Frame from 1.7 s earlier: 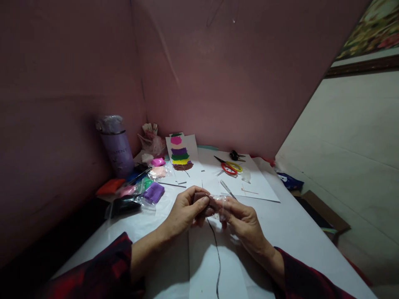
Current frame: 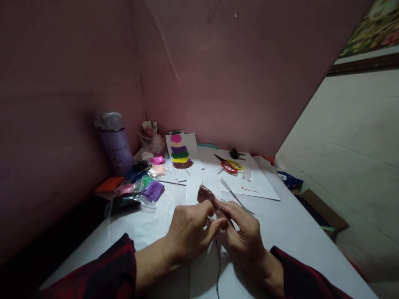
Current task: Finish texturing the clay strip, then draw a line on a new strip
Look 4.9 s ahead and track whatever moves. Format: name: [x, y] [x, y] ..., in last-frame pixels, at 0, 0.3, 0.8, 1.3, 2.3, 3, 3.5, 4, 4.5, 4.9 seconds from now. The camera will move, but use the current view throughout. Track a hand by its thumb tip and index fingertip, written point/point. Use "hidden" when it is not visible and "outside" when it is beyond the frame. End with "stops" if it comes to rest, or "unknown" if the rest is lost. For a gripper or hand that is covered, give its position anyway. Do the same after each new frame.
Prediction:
brown clay in clear plastic bag: [207, 197] [207, 199] [207, 195] [206, 203] [209, 211] [209, 208] [208, 211] stops
left hand: [219, 218]/[212, 221] [212, 219]/[213, 229] [209, 220]/[211, 233] [213, 231]/[215, 241] [211, 194]/[210, 204] [215, 196]/[210, 201] [217, 202]/[209, 203] [212, 199]/[209, 197] [211, 194]/[209, 195] [213, 198]/[212, 201]
right hand: [221, 212]/[212, 204] [221, 214]/[212, 209] [222, 214]/[212, 208] [220, 221]/[211, 215] [215, 216]/[208, 205] [216, 213]/[210, 200] [217, 217]/[211, 201] [215, 216]/[211, 214] [217, 215]/[209, 208] [216, 217]/[213, 218]

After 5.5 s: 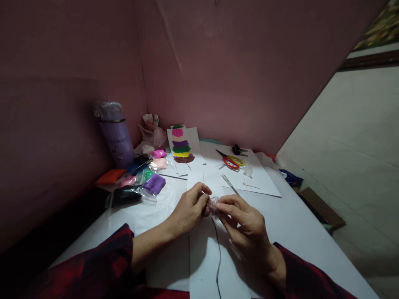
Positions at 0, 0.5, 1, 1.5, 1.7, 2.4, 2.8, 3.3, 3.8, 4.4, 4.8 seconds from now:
left hand: [211, 194]/[211, 196] [211, 192]/[210, 195] [211, 195]/[212, 199] [208, 193]/[210, 195] [210, 196]/[211, 198] [215, 196]/[215, 201] [213, 188]/[210, 194] [212, 192]/[211, 197] [215, 192]/[211, 197] [213, 186]/[207, 192] [211, 185]/[206, 191]
right hand: [221, 210]/[211, 208] [218, 210]/[211, 209] [216, 210]/[212, 210] [218, 212]/[210, 208] [215, 214]/[209, 213] [213, 214]/[213, 216] [220, 197]/[221, 201] [212, 212]/[211, 208] [215, 204]/[219, 206] [234, 186]/[227, 193] [231, 188]/[228, 197]

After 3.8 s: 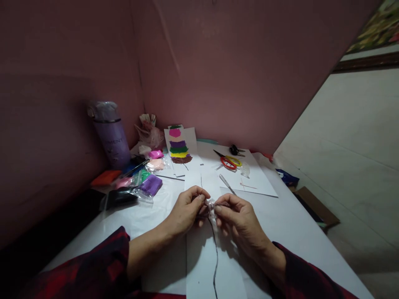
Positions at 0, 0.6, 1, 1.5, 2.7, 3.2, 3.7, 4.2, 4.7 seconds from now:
brown clay in clear plastic bag: [208, 207] [204, 204] [203, 204] [201, 200] [205, 200] [206, 201] [206, 200] [209, 201] [205, 198]
left hand: [212, 193]/[209, 198] [210, 187]/[205, 193] [209, 187]/[204, 192] [207, 185]/[202, 188] [208, 187]/[202, 188] [211, 193]/[206, 190] [211, 196]/[208, 190] [213, 195]/[206, 189] [215, 198]/[209, 193]
right hand: [212, 206]/[216, 207] [232, 187]/[225, 194] [228, 190]/[225, 198] [232, 187]/[223, 195] [219, 202]/[221, 209] [218, 202]/[221, 208] [222, 195]/[222, 204] [223, 192]/[221, 198] [226, 196]/[215, 193]

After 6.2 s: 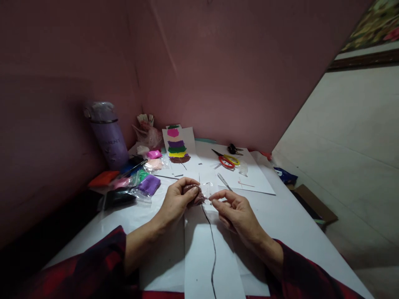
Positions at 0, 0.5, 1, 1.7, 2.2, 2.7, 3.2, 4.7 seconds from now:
brown clay in clear plastic bag: [200, 195] [200, 198] [201, 197] [201, 198] [203, 203] [204, 203] [204, 205] [197, 196]
left hand: [205, 187]/[198, 186] [206, 187]/[200, 187] [207, 187]/[199, 187] [207, 188]/[200, 189] [209, 192]/[202, 192] [210, 193]/[203, 194] [212, 196]/[206, 196] [202, 186]/[195, 189]
right hand: [211, 199]/[211, 201] [209, 207]/[205, 203] [208, 205]/[207, 197] [216, 196]/[208, 199] [208, 208]/[203, 207] [210, 207]/[205, 209] [209, 211]/[206, 213] [221, 197]/[217, 194]

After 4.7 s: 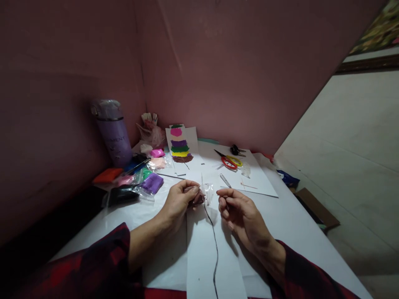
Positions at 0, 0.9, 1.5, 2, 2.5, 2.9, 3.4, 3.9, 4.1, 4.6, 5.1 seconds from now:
brown clay in clear plastic bag: [201, 196] [199, 194] [199, 194] [199, 192] [203, 196] [205, 197] [204, 198] [204, 198] [204, 198] [205, 200] [204, 209]
left hand: [206, 186]/[198, 188] [204, 185]/[197, 188] [203, 183]/[196, 186] [203, 182]/[197, 183] [209, 188]/[201, 188] [211, 190]/[201, 187] [211, 193]/[202, 190] [209, 191]/[199, 188] [209, 192]/[200, 190] [212, 194]/[202, 189] [218, 198]/[208, 200]
right hand: [225, 198]/[220, 194] [229, 188]/[227, 196] [228, 187]/[223, 195] [226, 191]/[225, 191] [215, 199]/[217, 206] [221, 193]/[225, 202] [218, 198]/[217, 193] [217, 205]/[221, 199] [216, 208]/[214, 198] [224, 193]/[227, 203] [219, 198]/[219, 195]

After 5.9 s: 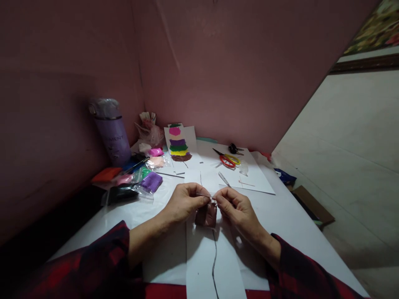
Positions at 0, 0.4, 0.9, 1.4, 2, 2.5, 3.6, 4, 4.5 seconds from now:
left hand: [216, 196]/[209, 200] [220, 196]/[215, 207] [219, 202]/[212, 202] [218, 201]/[211, 201] [219, 199]/[211, 201] [220, 201]/[212, 201] [218, 193]/[212, 200] [218, 195]/[212, 200] [214, 193]/[207, 198]
right hand: [214, 196]/[216, 204] [216, 194]/[220, 200] [214, 199]/[217, 204] [214, 197]/[218, 202] [212, 198]/[217, 203] [212, 200]/[219, 205] [216, 195]/[220, 202] [218, 195]/[221, 204] [220, 192]/[224, 201]

